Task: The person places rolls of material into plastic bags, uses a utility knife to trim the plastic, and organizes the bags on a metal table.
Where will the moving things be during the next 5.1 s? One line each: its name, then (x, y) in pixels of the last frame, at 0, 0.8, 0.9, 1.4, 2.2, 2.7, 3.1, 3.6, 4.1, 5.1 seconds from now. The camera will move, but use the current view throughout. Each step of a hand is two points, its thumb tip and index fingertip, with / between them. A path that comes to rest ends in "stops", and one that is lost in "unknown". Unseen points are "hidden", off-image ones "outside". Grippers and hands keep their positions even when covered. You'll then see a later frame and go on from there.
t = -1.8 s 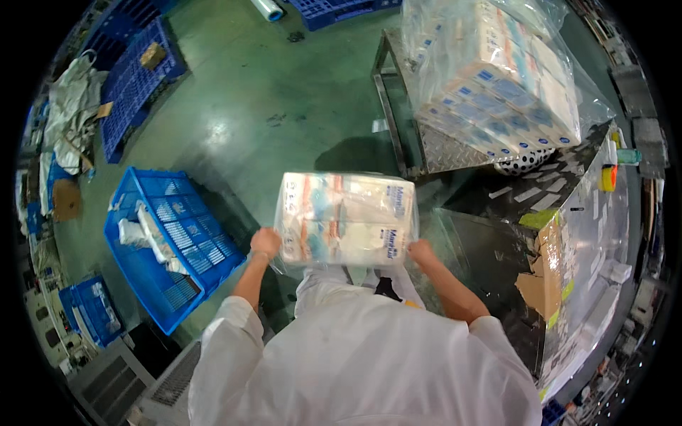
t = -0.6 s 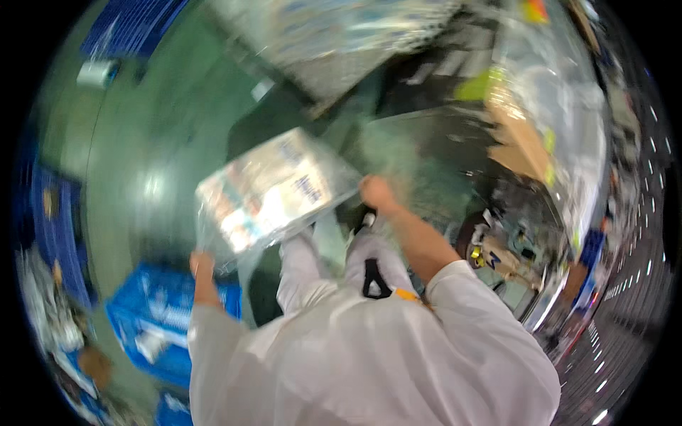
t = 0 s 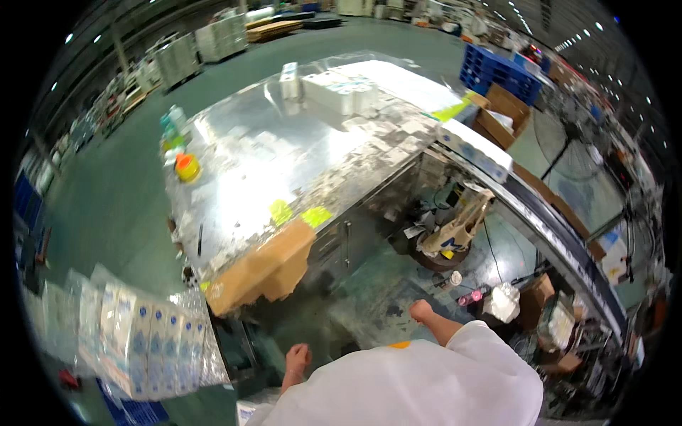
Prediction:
long pack of tissue rolls: (474, 149) (474, 149) (474, 149) (412, 120) (400, 120) (386, 123) (376, 87) (349, 72) stops
long pack of tissue rolls: (290, 83) (290, 83) (290, 83) (290, 83) (290, 83) (290, 83) (290, 83) (290, 83) (266, 86) (299, 94)
clear plastic bag: hidden hidden hidden hidden hidden hidden hidden hidden (393, 93) (405, 78)
left hand: (303, 350)/(305, 350) (298, 212)/(299, 214) (301, 202)/(302, 205) (327, 169)/(327, 172) (389, 129)/(393, 138) (388, 145)/(389, 149) (373, 103)/(375, 108) (296, 95)/(285, 93) (266, 96)/(256, 94) (317, 111)/(300, 107)
right hand: (409, 314)/(412, 318) (401, 244)/(400, 246) (403, 233)/(401, 233) (460, 134)/(462, 135) (417, 136)/(410, 143) (409, 139)/(409, 140) (399, 97)/(401, 94) (365, 73)/(362, 68) (412, 99)/(417, 94) (416, 54)/(415, 58)

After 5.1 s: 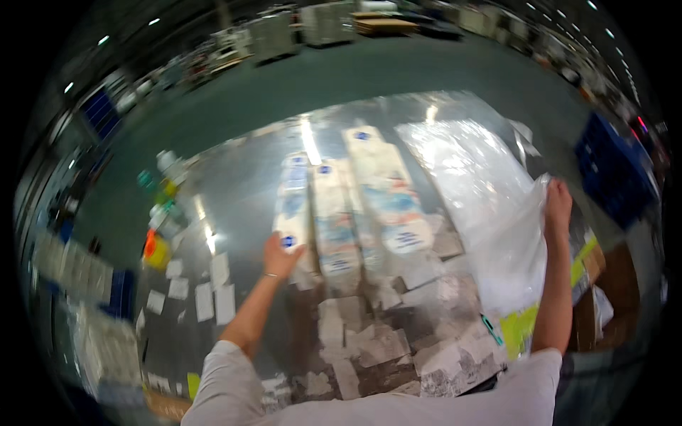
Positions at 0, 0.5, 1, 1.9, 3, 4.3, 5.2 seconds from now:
long pack of tissue rolls: (292, 204) (307, 214) stops
clear plastic bag: (506, 229) (349, 355) (221, 353) (243, 355) (228, 345) (238, 367) (259, 338)
left hand: (307, 251)/(284, 232) (296, 384)/(304, 380) (205, 381)/(212, 378) (270, 392)/(269, 392) (262, 389)/(264, 393) outside/(229, 421) (176, 372)/(174, 363)
right hand: (551, 193)/(545, 196) (295, 382)/(291, 377) (260, 387)/(258, 384) (296, 394)/(292, 398) (299, 390)/(309, 400) (287, 354)/(277, 351) (366, 303)/(361, 291)

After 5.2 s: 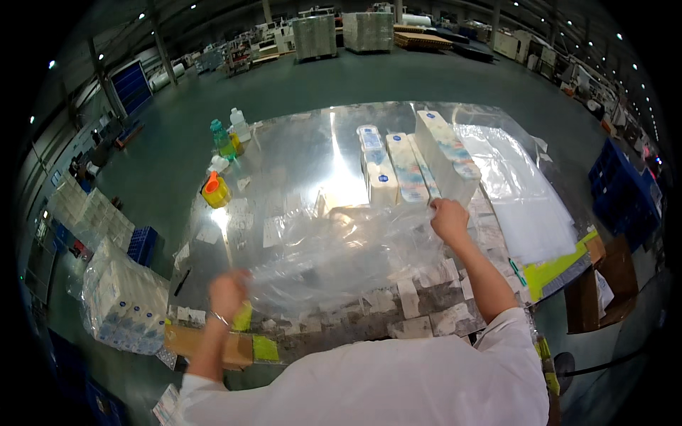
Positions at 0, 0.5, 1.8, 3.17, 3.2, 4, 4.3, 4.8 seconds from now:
long pack of tissue rolls: (376, 165) (376, 165) (370, 172) (397, 254) (397, 254) (378, 258) (375, 264) (380, 248)
clear plastic bag: (336, 256) (298, 219) (303, 247) (303, 271) (303, 272) (296, 250) (291, 249) (281, 238)
left hand: (243, 285)/(245, 274) (218, 318)/(219, 317) (305, 310)/(308, 302) (324, 308)/(322, 309) (325, 309)/(323, 309) (355, 295)/(352, 285) (351, 297)/(351, 290) (348, 268)/(350, 256)
right hand: (437, 213)/(433, 205) (416, 273)/(419, 270) (373, 205)/(393, 183) (403, 192)/(410, 193) (409, 201)/(415, 206) (402, 251)/(396, 254) (391, 264)/(390, 263) (433, 244)/(407, 247)

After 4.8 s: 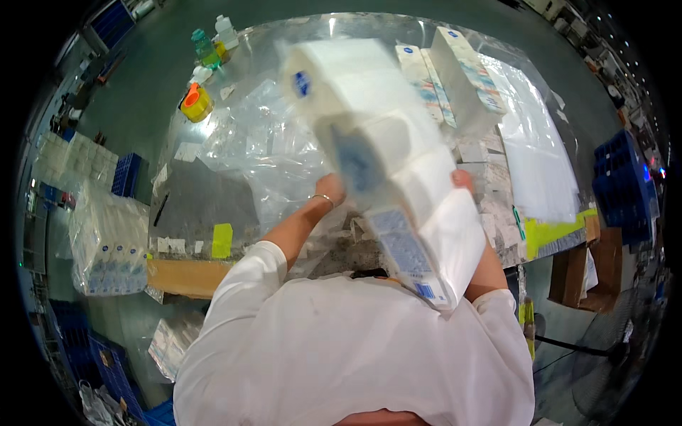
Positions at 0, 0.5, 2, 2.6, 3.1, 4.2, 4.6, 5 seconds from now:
long pack of tissue rolls: (384, 170) (383, 215) (315, 134) (302, 130) (285, 132) (272, 103) stops
clear plastic bag: (266, 149) (263, 168) (315, 162) (302, 162) (294, 159) (290, 151) (292, 155) (287, 156)
left hand: (341, 186)/(343, 172) (290, 139)/(298, 138) (295, 179)/(269, 162) (267, 261)/(263, 254) (365, 156)/(358, 143) (373, 216)/(376, 190) (362, 232)/(364, 208) (352, 212)/(354, 200)
right hand: (446, 175)/(414, 172) (405, 203)/(391, 197) (324, 166)/(299, 139) (290, 155)/(275, 126) (266, 148)/(256, 132) (391, 221)/(395, 202) (433, 129)/(446, 121) (399, 125)/(429, 108)

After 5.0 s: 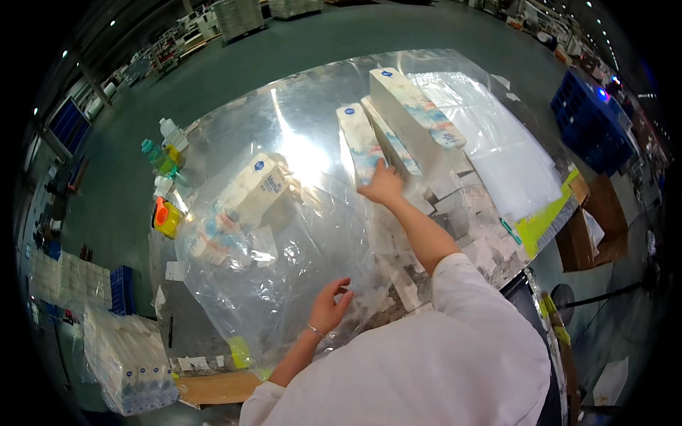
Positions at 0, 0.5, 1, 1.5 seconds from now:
long pack of tissue rolls: (362, 147) (410, 268) (432, 266) (443, 249)
left hand: (350, 295)/(348, 283) (365, 298)/(353, 281) (394, 294)/(393, 273) (405, 330)/(394, 271)
right hand: (365, 192)/(388, 161) (448, 301)/(435, 292) (466, 326)/(448, 295) (476, 289)/(464, 260)

